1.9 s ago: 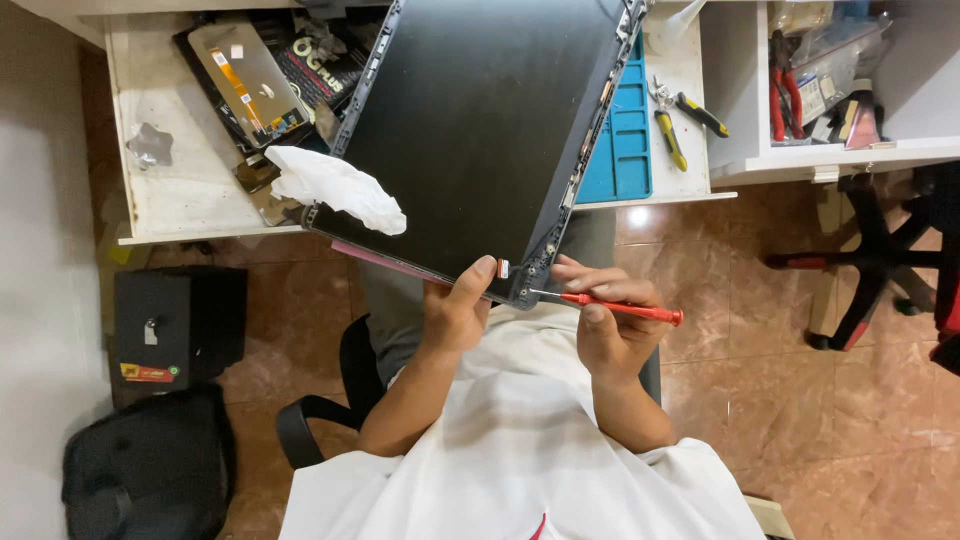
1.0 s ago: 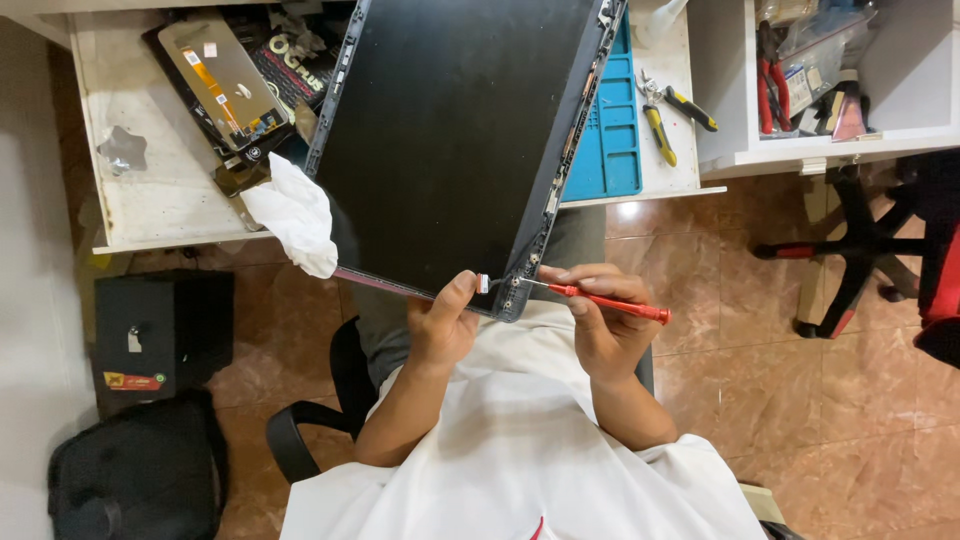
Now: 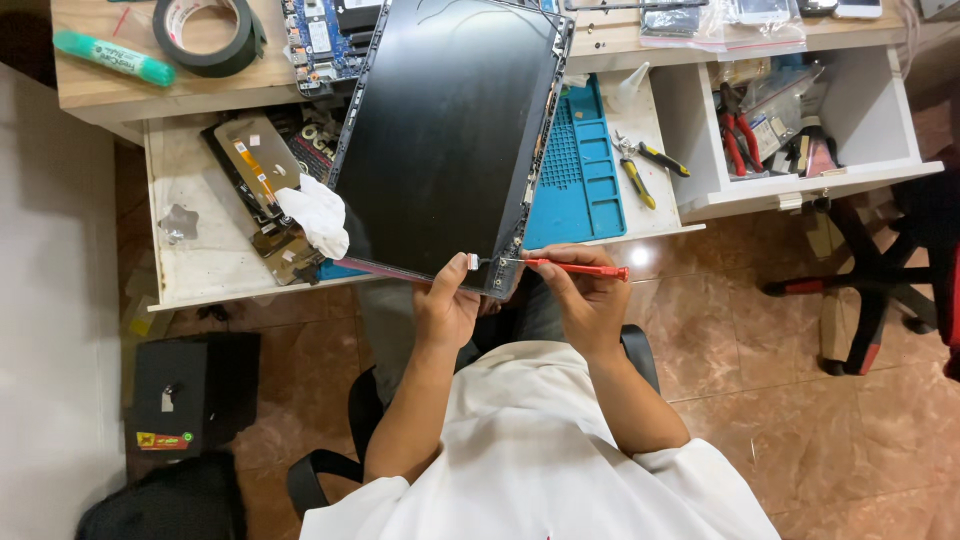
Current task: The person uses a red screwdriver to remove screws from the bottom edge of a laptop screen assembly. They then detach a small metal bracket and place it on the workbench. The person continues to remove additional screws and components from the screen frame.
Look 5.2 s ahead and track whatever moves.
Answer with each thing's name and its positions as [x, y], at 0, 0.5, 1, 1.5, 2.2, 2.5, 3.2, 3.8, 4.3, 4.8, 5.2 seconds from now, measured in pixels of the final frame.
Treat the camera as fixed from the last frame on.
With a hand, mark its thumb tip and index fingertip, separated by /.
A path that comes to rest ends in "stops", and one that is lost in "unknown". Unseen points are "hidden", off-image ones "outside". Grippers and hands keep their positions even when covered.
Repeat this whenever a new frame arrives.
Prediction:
black laptop screen assembly: [446, 138] [449, 139] [451, 141] [456, 142] [457, 141] [459, 141] [459, 142] [461, 143] [462, 145] [468, 147] [472, 148]
red screwdriver: [574, 268] [572, 279] [574, 290] [572, 288] [574, 290] [575, 290] [574, 293] [578, 293] [578, 297] [579, 285] [580, 283]
right hand: [547, 271]/[556, 264] [534, 282]/[549, 275] [538, 289]/[548, 283] [537, 288]/[552, 284] [538, 289]/[552, 287] [539, 290]/[553, 285] [539, 292]/[551, 287] [542, 292]/[554, 287] [544, 295]/[555, 290] [543, 286]/[557, 281] [548, 284]/[560, 277]

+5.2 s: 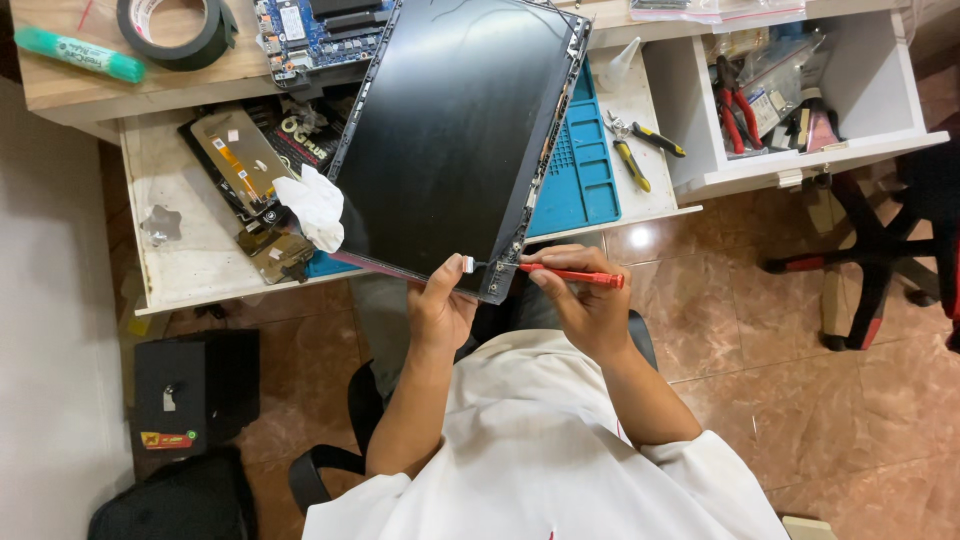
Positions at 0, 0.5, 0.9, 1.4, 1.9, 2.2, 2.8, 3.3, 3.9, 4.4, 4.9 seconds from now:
black laptop screen assembly: [454, 138] [456, 138] [456, 139] [456, 138] [456, 137] [451, 135] [456, 141] [437, 156] stops
red screwdriver: [570, 274] [568, 274] [557, 297] [568, 284] [566, 292] [561, 294] [581, 278] [609, 291] [587, 322] stops
left hand: [457, 264]/[444, 235] [458, 263]/[441, 233] [460, 263]/[446, 236] [459, 265]/[446, 235] [456, 264]/[441, 232] [458, 262]/[439, 232] [457, 267]/[446, 238] [458, 280]/[435, 249] [463, 285]/[439, 258] stops
right hand: [537, 277]/[549, 269] [531, 273]/[545, 270] [518, 291]/[527, 287] [531, 286]/[541, 280] [528, 291]/[540, 285] [524, 292]/[533, 288] [550, 285]/[556, 277] [585, 294]/[592, 285] [545, 321]/[556, 312] stops

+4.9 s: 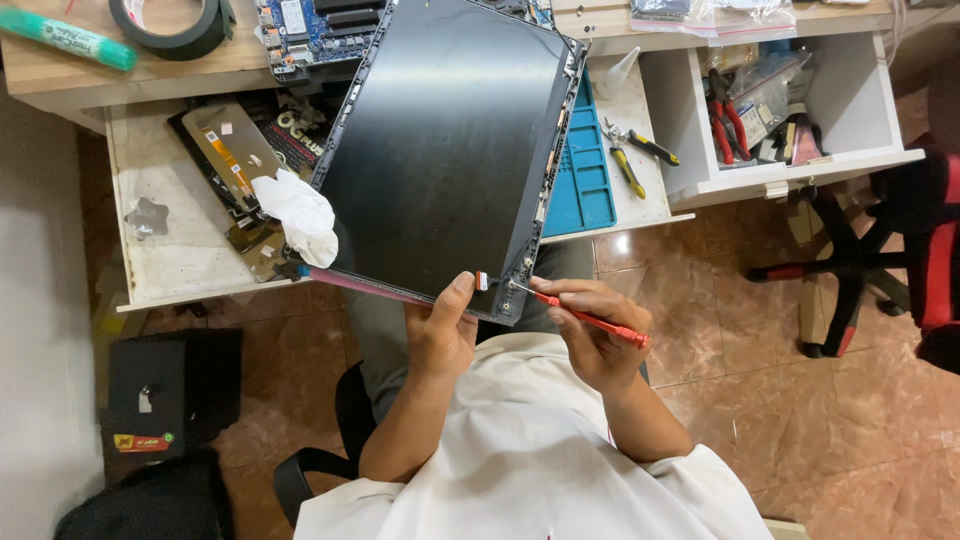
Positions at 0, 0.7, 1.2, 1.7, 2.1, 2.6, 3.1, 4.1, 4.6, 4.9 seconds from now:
red screwdriver: [594, 321] [594, 316] [591, 315] [592, 303] [592, 315] [592, 319] [595, 321] [584, 341] stops
right hand: [549, 318]/[560, 312] [552, 315]/[562, 308] [549, 323]/[557, 310] [551, 313]/[558, 301] [549, 321]/[556, 311] [549, 328]/[556, 318] [555, 326]/[562, 316] [544, 334]/[551, 330] stops

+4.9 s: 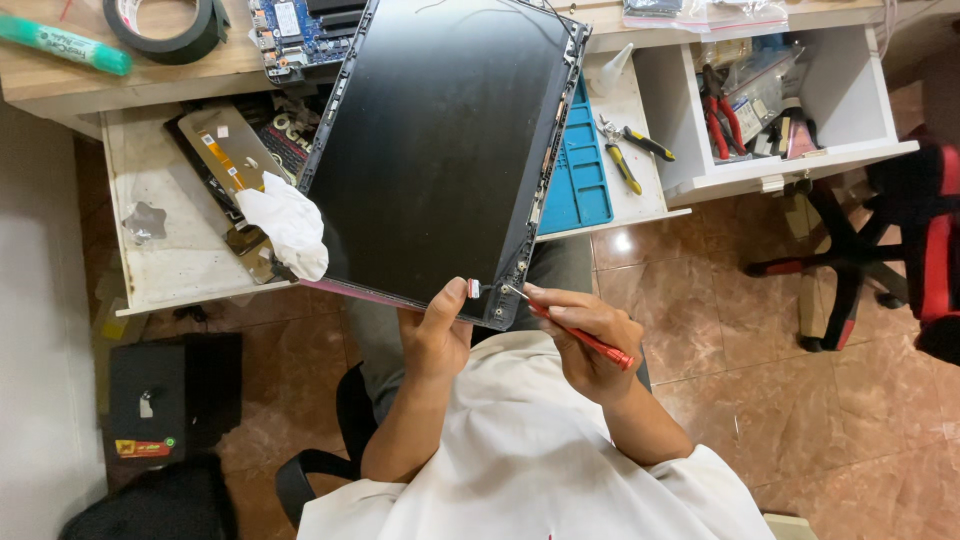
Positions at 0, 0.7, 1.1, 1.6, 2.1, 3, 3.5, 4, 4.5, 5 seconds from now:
black laptop screen assembly: [437, 156] [437, 155] [439, 154] [440, 153] [440, 154] [421, 147] stops
red screwdriver: [581, 336] [583, 334] [602, 315] [602, 317] [596, 317] [565, 300] [541, 289] [547, 288] stops
left hand: [461, 290]/[432, 258] [460, 289]/[435, 257] [462, 276]/[434, 244] [464, 279]/[434, 242] [463, 278]/[432, 245] [423, 273]/[402, 235] stops
right hand: [540, 332]/[545, 325] [544, 332]/[551, 324] [567, 312]/[580, 302] [556, 313]/[572, 304] [547, 316]/[562, 304] [520, 307]/[529, 294] [497, 297]/[504, 283] [502, 298]/[508, 284] [502, 304]/[506, 295] [505, 301]/[512, 293]

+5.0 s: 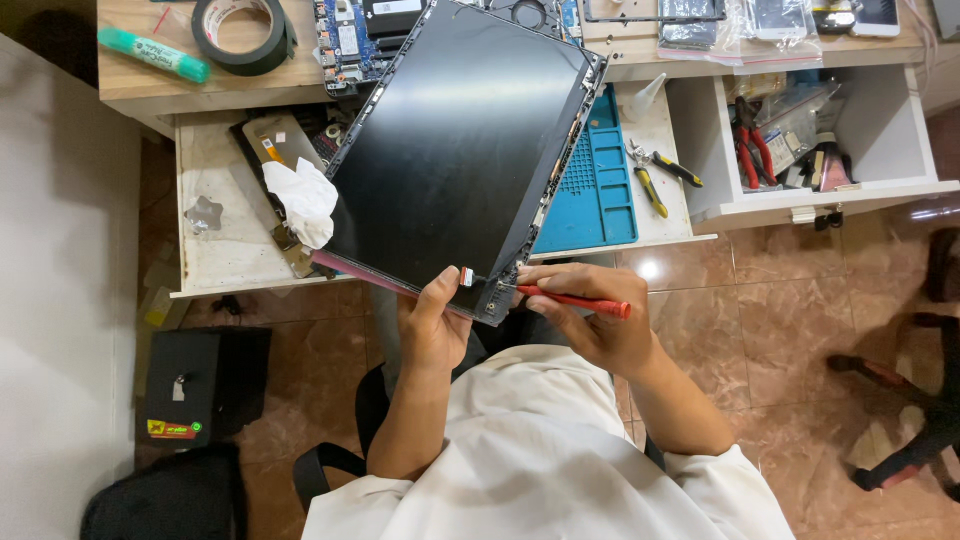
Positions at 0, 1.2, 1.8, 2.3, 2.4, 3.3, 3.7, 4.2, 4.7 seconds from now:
red screwdriver: [573, 300] [575, 306] [576, 306] [578, 307] [578, 309] [589, 313] [580, 318] stops
right hand: [530, 304]/[537, 297] [532, 309]/[541, 303] [532, 308]/[544, 302] [537, 308]/[546, 304] [536, 309]/[545, 305] [543, 313]/[554, 307] stops

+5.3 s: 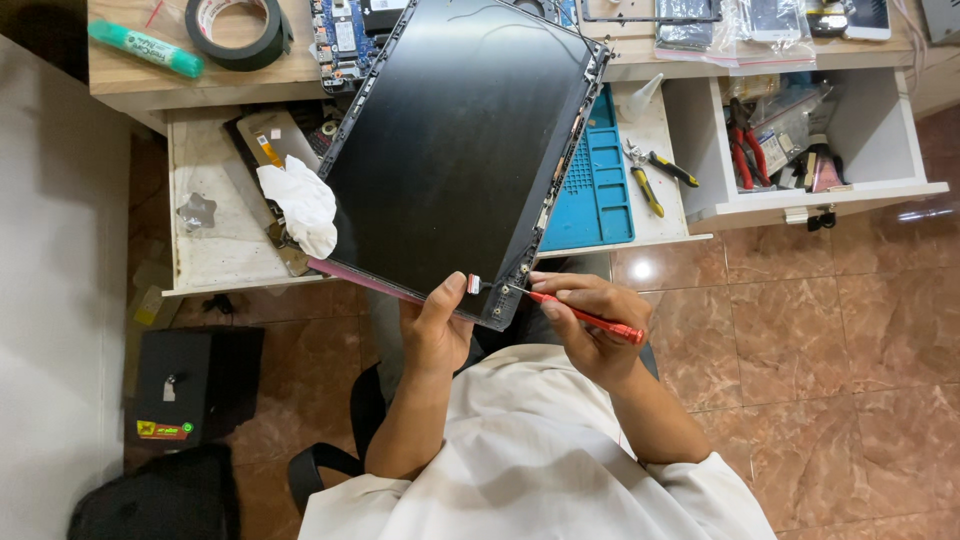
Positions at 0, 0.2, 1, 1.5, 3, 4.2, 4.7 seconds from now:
black laptop screen assembly: [454, 158] [455, 157] [451, 155] [448, 155] [383, 166] stops
red screwdriver: [585, 316] [585, 316] [586, 316] [583, 319] [573, 342] [564, 355] [570, 353]
left hand: [456, 285]/[434, 248] [457, 285]/[435, 246] [457, 283]/[434, 246] [457, 282]/[431, 244] [460, 312]/[421, 283] stops
right hand: [544, 311]/[558, 309] [544, 314]/[558, 311] [546, 312]/[556, 309] [543, 315]/[554, 312] [535, 333]/[541, 320] stops

